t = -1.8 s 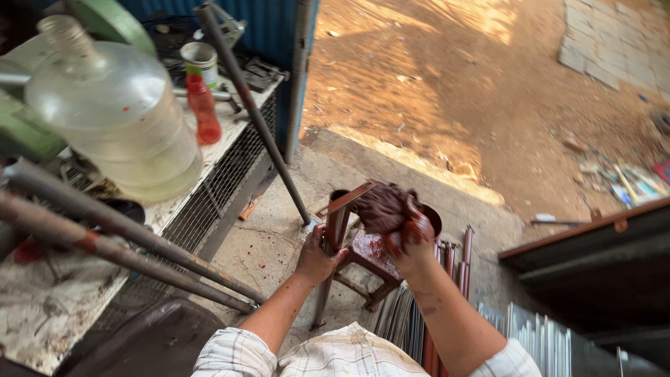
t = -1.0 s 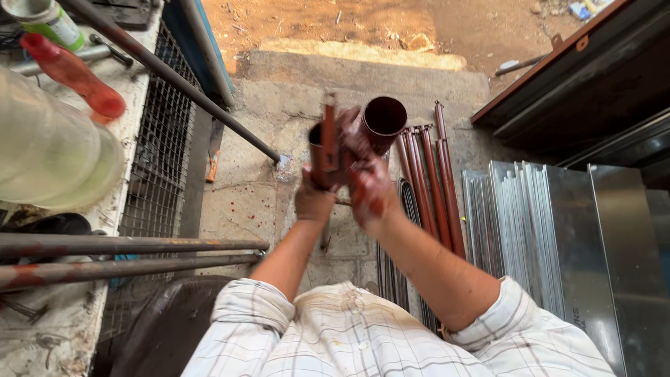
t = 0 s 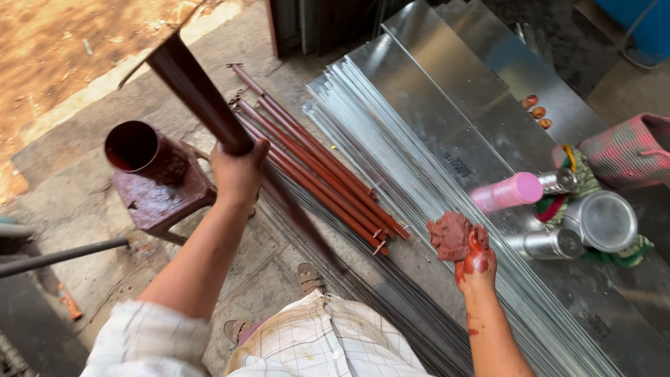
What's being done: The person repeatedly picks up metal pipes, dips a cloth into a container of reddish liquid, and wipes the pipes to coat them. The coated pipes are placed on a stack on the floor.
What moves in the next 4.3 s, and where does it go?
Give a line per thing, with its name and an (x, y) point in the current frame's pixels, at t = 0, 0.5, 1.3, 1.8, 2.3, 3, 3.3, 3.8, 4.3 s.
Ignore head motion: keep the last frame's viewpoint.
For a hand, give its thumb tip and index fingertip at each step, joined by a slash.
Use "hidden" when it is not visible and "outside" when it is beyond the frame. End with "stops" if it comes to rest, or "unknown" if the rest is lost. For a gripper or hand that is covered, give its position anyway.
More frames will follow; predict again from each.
metal pipe with cross tab: (246, 152) (339, 161) (306, 144) (285, 133) stops
red-stained cloth: (451, 236) (479, 294) (328, 199) outside outside outside (20, 349) (28, 335) (78, 301)
left hand: (266, 140)/(250, 142) (283, 132)/(255, 130) (173, 318)/(155, 318) outside outside outside outside outside (108, 320)/(42, 303)
right hand: (474, 232)/(473, 221) (504, 288)/(502, 278) (338, 198)/(331, 192) outside outside outside (89, 285)/(76, 282) (97, 307)/(85, 306) (97, 312)/(79, 313)

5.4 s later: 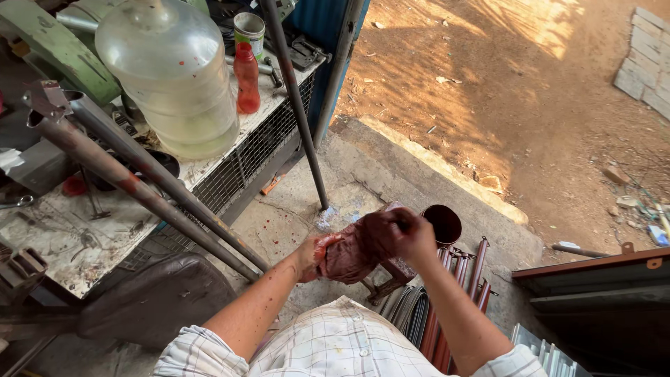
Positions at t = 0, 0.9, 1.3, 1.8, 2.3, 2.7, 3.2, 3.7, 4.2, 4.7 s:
red-stained cloth: (358, 249) (408, 250) (418, 245) hidden hidden hidden (405, 256) (407, 251) (415, 251) (420, 245)
left hand: (340, 234)/(352, 243) (380, 210)/(393, 218) (354, 225)/(357, 235) (344, 258)/(342, 263) (349, 259)/(347, 259) (351, 260)/(347, 260) (357, 254)/(352, 253) (354, 260)/(348, 258) (354, 261)/(347, 260) (366, 259)/(359, 257)
right hand: (390, 226)/(386, 213) (416, 257)/(411, 252) (431, 250)/(432, 243) (393, 263)/(391, 264) (402, 264)/(402, 265) (393, 260)/(392, 260) (407, 249)/(401, 251) (403, 244)/(399, 241) (417, 246)/(415, 249) (422, 242)/(419, 241)

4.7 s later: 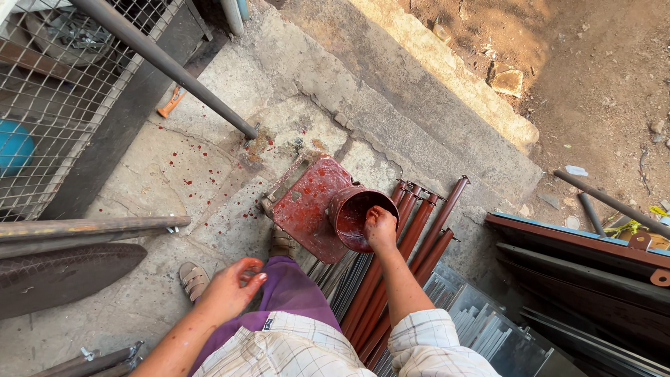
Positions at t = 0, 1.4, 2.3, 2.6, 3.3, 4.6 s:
red-stained cloth: (370, 221) (392, 237) (400, 257) (403, 264) (183, 264) (71, 342)
left hand: (265, 276)/(261, 263) (342, 231)/(339, 230) (343, 229)/(341, 226) (348, 226)/(360, 213) (155, 267)/(158, 265) outside
right hand: (374, 217)/(370, 214) (398, 222)/(388, 209) (383, 267)/(375, 234) (399, 256)/(390, 244) (196, 271)/(175, 255) (29, 332)/(28, 306)

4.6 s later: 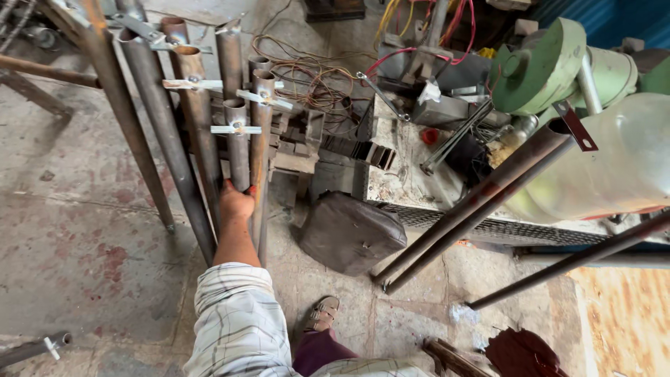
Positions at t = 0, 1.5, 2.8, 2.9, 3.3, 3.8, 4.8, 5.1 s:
red-stained cloth: (521, 354) outside outside outside outside outside outside outside
metal pipe with cross tab: (239, 168) outside outside outside (556, 376) outside outside outside
left hand: (255, 188)/(231, 180) outside outside/(594, 376) outside/(591, 375) outside/(566, 366) outside outside outside
right hand: (517, 329)/(509, 314) outside outside outside outside outside outside outside

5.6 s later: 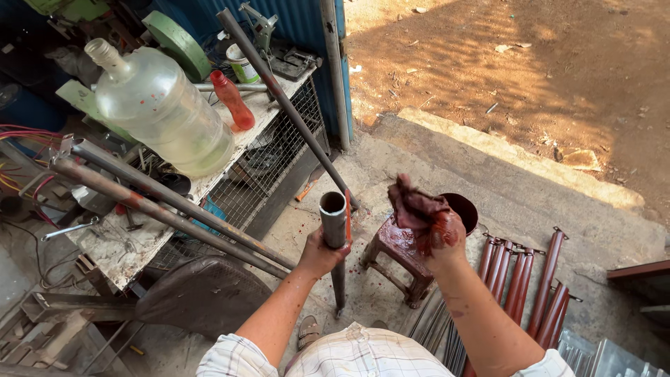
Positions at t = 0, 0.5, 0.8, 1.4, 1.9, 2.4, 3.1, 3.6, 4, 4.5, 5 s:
red-stained cloth: (415, 207) (365, 211) (415, 208) (357, 214) (342, 232) (302, 231) (349, 237) (344, 218) (331, 224) (423, 201) (353, 237)
metal pipe with cross tab: (336, 236) (339, 230) (339, 233) (339, 228) (342, 228) (344, 229) (369, 223) (377, 230) (362, 242) (366, 228) (351, 225)
left hand: (350, 246)/(346, 232) (356, 230)/(343, 221) (346, 242)/(330, 215) (347, 246)/(340, 220) (336, 250)/(336, 216) (337, 252)/(340, 220) (356, 254)/(343, 216) (366, 257)/(357, 221) (351, 265)/(357, 224) (354, 255)/(353, 220) (345, 250)/(340, 215)
right hand: (420, 199)/(403, 190) (370, 219)/(359, 202) (429, 194)/(412, 184) (358, 220)/(354, 202) (344, 247)/(344, 222) (296, 228)/(293, 220) (361, 234)/(355, 231) (347, 222)/(350, 206) (327, 240)/(323, 234) (440, 179)/(425, 167) (362, 229)/(359, 218)

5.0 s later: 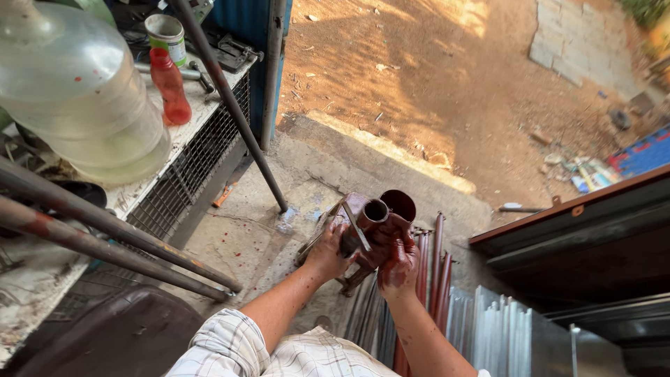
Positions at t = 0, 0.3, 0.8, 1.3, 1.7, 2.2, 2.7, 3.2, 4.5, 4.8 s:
red-stained cloth: (387, 243) (370, 245) (401, 235) (392, 231) (354, 217) (311, 245) (304, 251) (302, 152) (254, 274) (237, 246)
metal pipe with cross tab: (358, 230) (349, 233) (342, 239) (369, 237) (346, 209) (299, 192) (290, 182) (293, 172) (150, 246) (190, 223)
left hand: (356, 256)/(344, 222) (347, 255)/(341, 220) (345, 259)/(348, 233) (361, 259)/(374, 238) (326, 245)/(328, 212) (329, 196)/(320, 187) (318, 194)/(319, 174) (261, 199)/(250, 181) (195, 223)/(183, 192) (220, 230)/(199, 190)
right hand: (397, 234)/(391, 224) (382, 245)/(379, 232) (416, 241)/(407, 232) (353, 226)/(377, 211) (333, 209)/(346, 202) (298, 245)/(307, 235) (292, 253)/(300, 243) (285, 172)/(282, 152) (247, 287)/(248, 273) (225, 260)/(227, 239)

